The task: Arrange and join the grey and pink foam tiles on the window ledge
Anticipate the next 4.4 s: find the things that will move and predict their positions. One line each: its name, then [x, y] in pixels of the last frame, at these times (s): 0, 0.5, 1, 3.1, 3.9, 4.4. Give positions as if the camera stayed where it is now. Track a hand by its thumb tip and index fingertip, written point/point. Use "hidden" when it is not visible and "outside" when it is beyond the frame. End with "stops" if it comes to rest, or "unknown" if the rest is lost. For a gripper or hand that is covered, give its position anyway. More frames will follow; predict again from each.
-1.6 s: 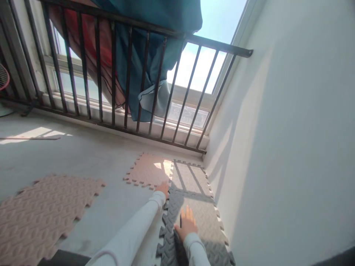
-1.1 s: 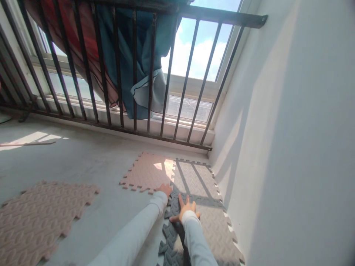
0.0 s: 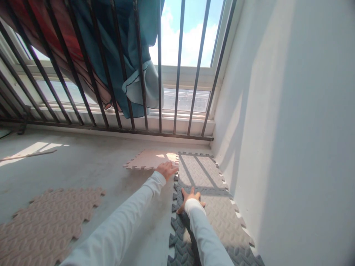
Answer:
pink foam tile: [151, 160] [150, 158] [148, 152] hidden hidden [6, 257]
left hand: [173, 168]/[175, 169] [170, 166]/[173, 166] [162, 149]/[164, 149] unknown
right hand: [175, 210]/[182, 188] [175, 211]/[182, 188] [176, 216]/[182, 188] outside outside outside/[188, 259]

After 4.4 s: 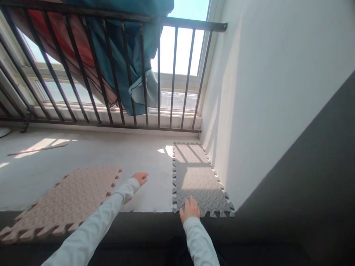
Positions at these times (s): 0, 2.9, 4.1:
grey foam tile: [190, 154] [75, 195] [69, 198]
left hand: [144, 180]/[147, 176] [48, 214]/[51, 207] [95, 218]/[105, 209]
right hand: [183, 211]/[185, 200] [193, 208]/[198, 200] [195, 209]/[198, 202]

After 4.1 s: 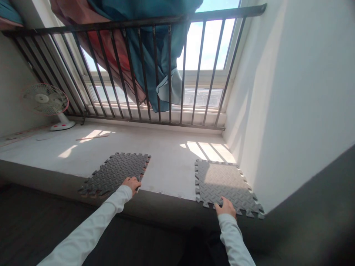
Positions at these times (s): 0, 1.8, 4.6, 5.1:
grey foam tile: [225, 186] [225, 186] [118, 175] [119, 174]
left hand: [134, 193]/[140, 187] [137, 183]/[142, 179] [89, 188]/[85, 189] [93, 184]/[88, 184]
right hand: [218, 203]/[221, 197] [218, 203]/[222, 197] [205, 207]/[202, 205] [205, 207]/[202, 205]

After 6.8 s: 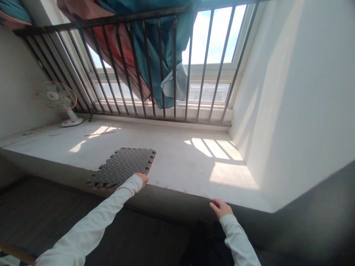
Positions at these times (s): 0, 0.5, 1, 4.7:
left hand: [140, 187]/[147, 184] [146, 179]/[150, 177] [144, 177]/[150, 171] [150, 166]/[153, 163]

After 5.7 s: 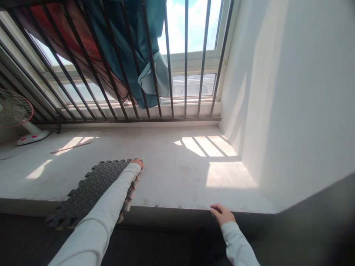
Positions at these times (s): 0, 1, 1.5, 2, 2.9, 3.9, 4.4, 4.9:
grey foam tile: [97, 190] hidden hidden [96, 191] [99, 193] [140, 185] [206, 184] [217, 183]
right hand: [212, 209]/[209, 208] [211, 207]/[209, 207] [209, 206]/[207, 206] [206, 208]/[205, 207] [208, 204]/[205, 203] [221, 212]/[217, 209] [239, 217]/[242, 208] [235, 213]/[237, 206]

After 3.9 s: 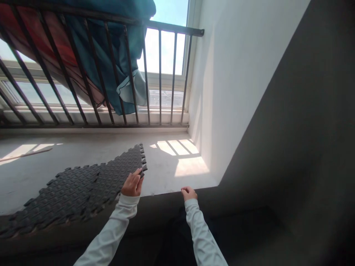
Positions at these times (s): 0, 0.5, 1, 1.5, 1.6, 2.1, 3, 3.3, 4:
grey foam tile: [61, 197] [61, 197] [61, 197] [61, 197] [61, 197] [61, 197] [86, 184] [139, 168] [151, 168]
grey foam tile: [118, 176] [174, 175] [183, 173] [188, 172] stops
left hand: [141, 178]/[143, 178] [166, 192]/[164, 182] [170, 192]/[168, 185] [176, 191]/[173, 183] [175, 190]/[173, 183] [176, 193]/[175, 184] [114, 193]/[121, 189] [159, 181]/[163, 177] [168, 186]/[169, 183]
right hand: [183, 191]/[181, 190] [195, 193]/[198, 187] [193, 192]/[195, 187] [191, 192]/[194, 188] [191, 192]/[193, 188] [187, 195]/[189, 188] stops

